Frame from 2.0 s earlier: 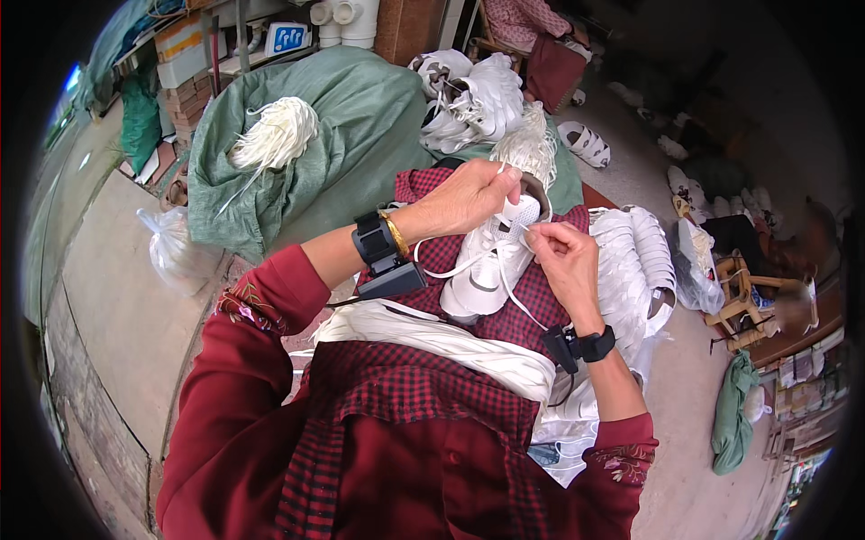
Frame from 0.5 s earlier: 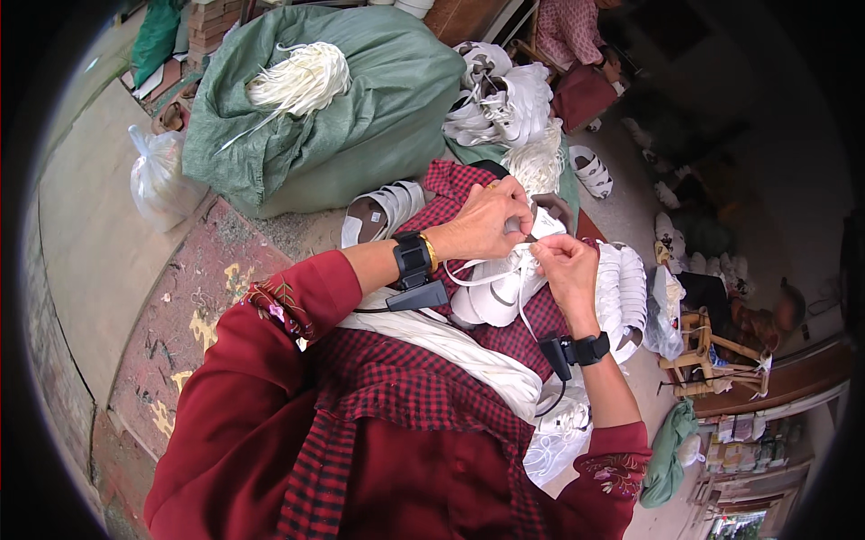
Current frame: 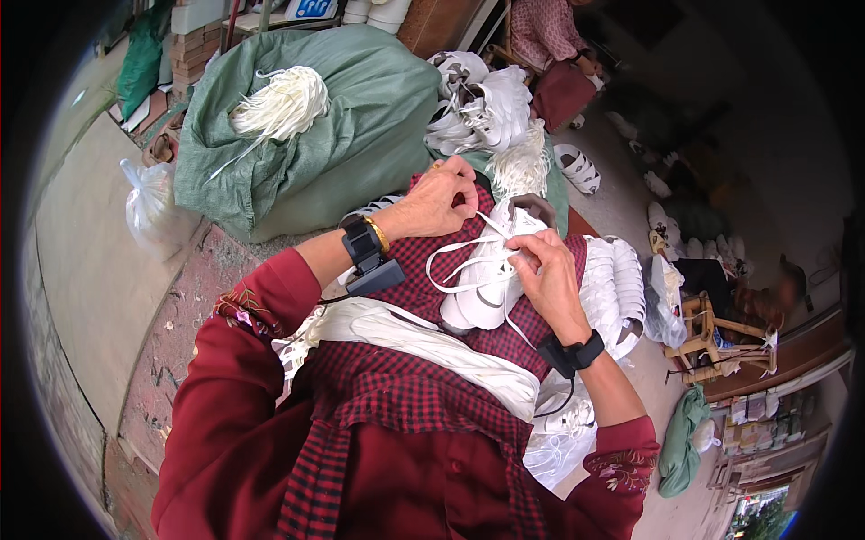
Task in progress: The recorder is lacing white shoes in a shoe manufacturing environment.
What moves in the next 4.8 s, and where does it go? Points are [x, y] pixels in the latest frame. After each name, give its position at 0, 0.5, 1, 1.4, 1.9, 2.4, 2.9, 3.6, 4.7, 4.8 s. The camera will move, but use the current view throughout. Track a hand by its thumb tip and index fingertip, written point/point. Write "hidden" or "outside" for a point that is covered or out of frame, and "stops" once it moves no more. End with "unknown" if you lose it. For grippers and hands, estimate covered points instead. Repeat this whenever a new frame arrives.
white shoelace: [489, 243] [486, 244] [489, 244] [492, 240] [509, 243] stops
left hand: [465, 213]/[466, 208] [458, 211]/[460, 209] [460, 212]/[461, 209] [459, 210]/[459, 208] [296, 130]/[299, 129] [459, 217]/[467, 204] [482, 236]/[488, 222] [435, 176]/[423, 178] [485, 228]/[491, 218] [479, 228]/[485, 216]
right hand: [514, 262]/[513, 247] [521, 262]/[512, 248] [515, 261]/[516, 246] [514, 262]/[523, 254] [632, 309]/[637, 306] [561, 279]/[562, 257] [542, 269]/[550, 275] [545, 243]/[542, 246] [547, 282]/[547, 268] [547, 282]/[547, 271]

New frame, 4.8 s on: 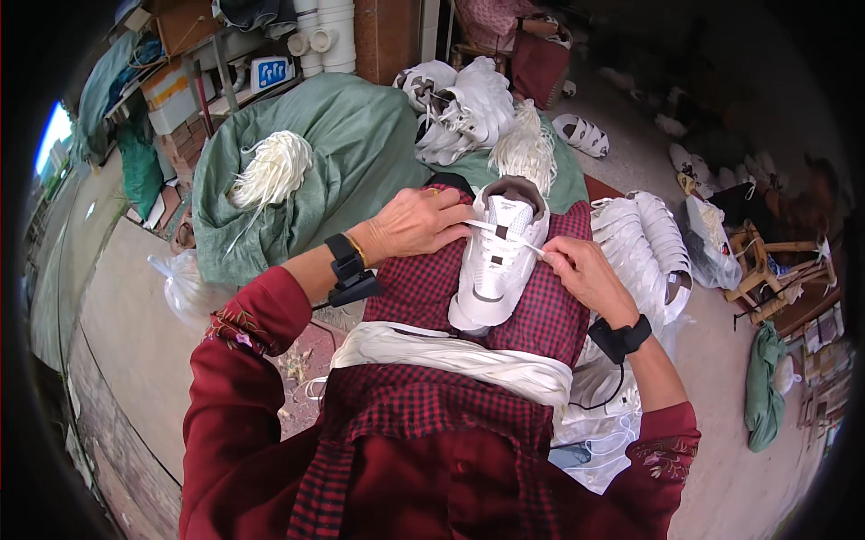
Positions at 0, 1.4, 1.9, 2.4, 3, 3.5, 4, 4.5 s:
left hand: [461, 227]/[463, 215] [420, 187]/[423, 179] [464, 219]/[466, 216] [467, 220]/[468, 215] [475, 221]/[490, 196] [472, 219]/[485, 209] [481, 223]/[474, 217] [485, 221]/[477, 220]
right hand: [549, 260]/[546, 249] [556, 240]/[556, 235] [539, 237]/[542, 230] [531, 234]/[535, 230] [534, 235]/[535, 215] [545, 237]/[533, 230] [528, 227]/[543, 235] [525, 198]/[530, 205]

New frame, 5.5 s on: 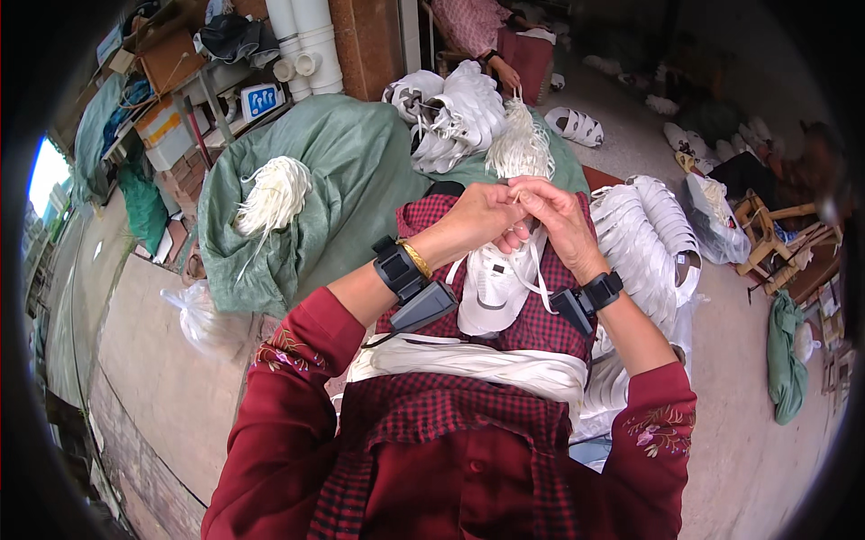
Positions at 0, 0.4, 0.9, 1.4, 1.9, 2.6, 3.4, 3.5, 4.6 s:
stack of white shoe uppers: [496, 277] [495, 272] [504, 259] stops
white shoelace: [508, 256] [511, 251] [507, 224] [506, 233] stops
left hand: [523, 203]/[526, 216] [504, 185]/[521, 195] [333, 165]/[348, 163] [456, 224]/[458, 210] [483, 242]/[479, 232] [452, 241]/[462, 218] [457, 208]/[459, 191] [453, 210]/[455, 193] [433, 192]/[448, 181]
right hand: [526, 195]/[512, 193] [527, 236]/[525, 216] [644, 203]/[629, 201] [582, 246]/[582, 226] [560, 246]/[561, 237] [570, 247]/[574, 246] [626, 253]/[624, 236] [626, 251]/[625, 236] [605, 238]/[602, 230]

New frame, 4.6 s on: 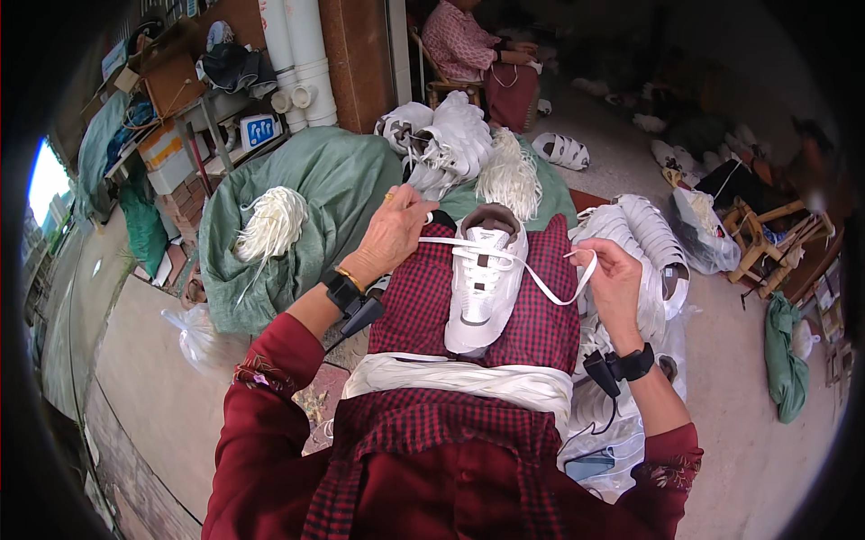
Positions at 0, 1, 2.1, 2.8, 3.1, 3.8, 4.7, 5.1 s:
left hand: [417, 219]/[432, 209] [494, 241]/[503, 238] [447, 195]/[452, 193] [445, 236]/[443, 235] [455, 238]/[455, 239] [457, 245]/[457, 240] [464, 239]/[461, 227] [457, 234]/[453, 234]
right hand: [581, 252]/[578, 245] [524, 247]/[529, 242] [517, 240]/[521, 240] [533, 246]/[529, 224] [535, 253]/[538, 236] [530, 221]/[532, 219] [485, 241]/[473, 219] [497, 228]/[491, 221]

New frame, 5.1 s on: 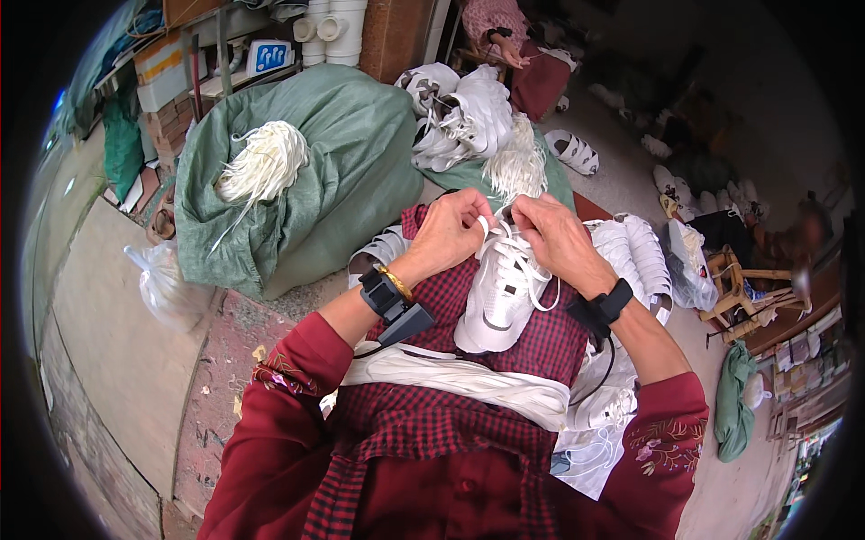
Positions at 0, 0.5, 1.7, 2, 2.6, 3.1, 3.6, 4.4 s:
stack of white shoe uppers: [503, 283] [505, 284] [496, 278] [500, 280] [593, 266] [594, 272] [593, 275] [503, 283]
white shoelace: [514, 248] [512, 250] [504, 263] [509, 271] hidden hidden hidden hidden
white shoe upper: hidden hidden hidden hidden [505, 286] [505, 286] [501, 256] [464, 232]
left hand: [488, 224]/[484, 223] [469, 231]/[470, 214] [440, 230]/[445, 228] [440, 246]/[437, 233] [501, 223]/[497, 197] [541, 252]/[520, 236] [504, 194]/[499, 196] [446, 157]/[464, 170]
right hand: [534, 229]/[532, 221] [530, 238]/[537, 223] [516, 243]/[529, 224] [518, 249]/[535, 232] [637, 259]/[619, 250] [629, 285]/[612, 270] [627, 286]/[611, 272] [518, 264]/[520, 236]

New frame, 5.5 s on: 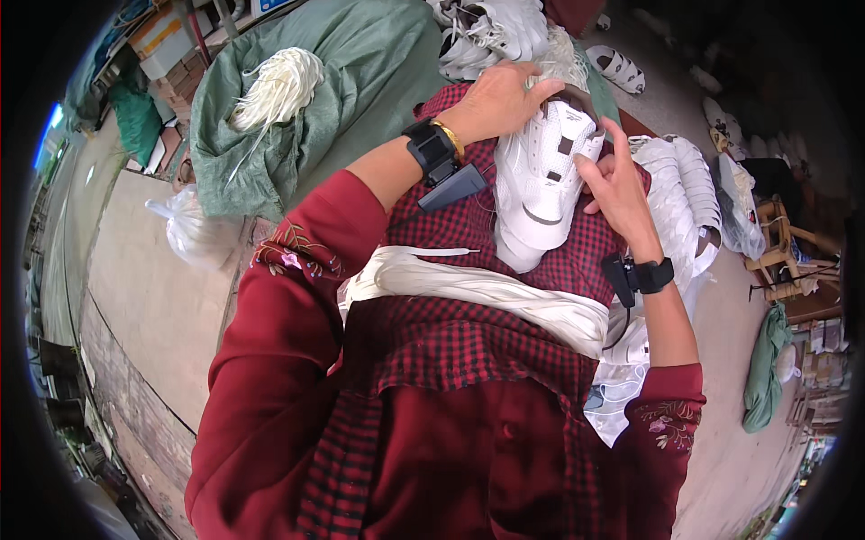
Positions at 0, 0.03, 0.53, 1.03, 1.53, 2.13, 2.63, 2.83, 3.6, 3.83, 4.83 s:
white shoelace: hidden hidden [527, 272] [548, 138] [472, 73] [597, 269] [581, 260] [556, 265] [579, 262] stops
left hand: [551, 88]/[535, 78] [545, 86]/[529, 75] [490, 254]/[491, 247] [358, 28]/[365, 117] unknown
right hand: [580, 164]/[599, 129] [585, 170]/[606, 136] [561, 270]/[561, 276] [670, 225]/[668, 232] [666, 284]/[670, 286] [604, 280]/[602, 285] [597, 244]/[569, 235] [571, 243]/[558, 249] [589, 193]/[587, 195] [575, 188]/[576, 190] [575, 185]/[580, 183]

